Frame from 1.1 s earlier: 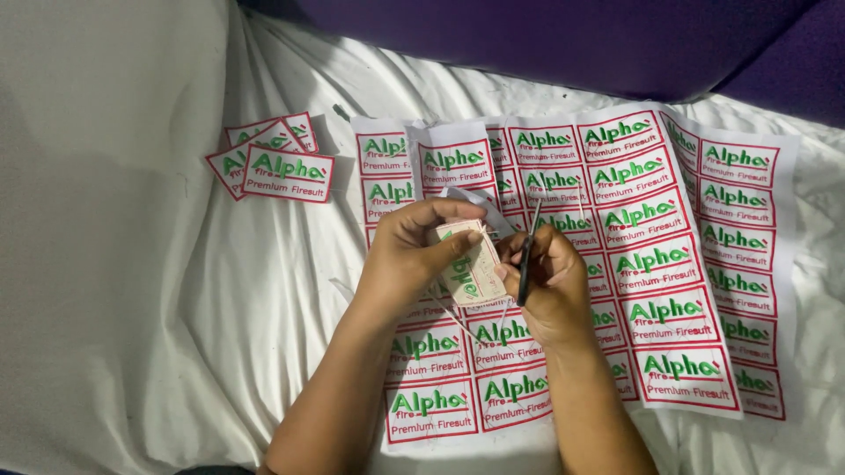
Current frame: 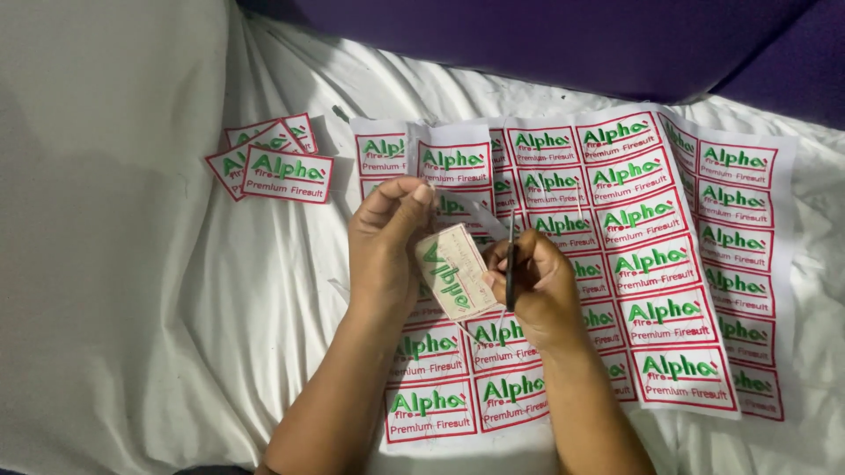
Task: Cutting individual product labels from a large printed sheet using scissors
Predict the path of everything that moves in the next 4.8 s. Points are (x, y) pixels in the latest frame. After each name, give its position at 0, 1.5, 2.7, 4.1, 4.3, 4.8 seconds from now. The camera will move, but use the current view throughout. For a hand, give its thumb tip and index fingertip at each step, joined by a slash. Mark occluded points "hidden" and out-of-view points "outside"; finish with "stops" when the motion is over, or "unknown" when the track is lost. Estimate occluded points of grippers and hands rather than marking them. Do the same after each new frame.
red-bordered Alpha label: (457, 272) (433, 190) (432, 192) (425, 203) stops
black-handled scissors: (511, 260) (501, 261) (487, 267) stops
left hand: (428, 192)/(425, 186) (470, 215)/(455, 200) (466, 213)/(447, 198) (456, 213)/(443, 204) stops
right hand: (482, 276)/(508, 268) (500, 284)/(483, 273) (484, 293)/(475, 295) stops

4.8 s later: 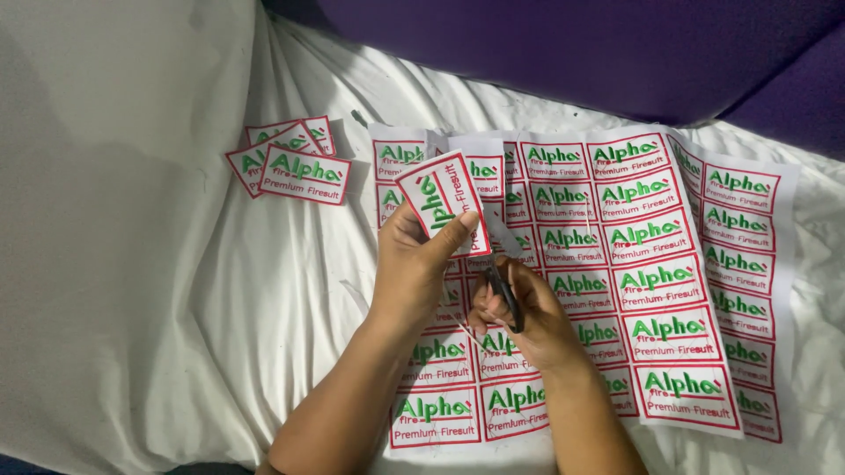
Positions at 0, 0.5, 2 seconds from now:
red-bordered Alpha label: (445, 206) (450, 210) (449, 223)

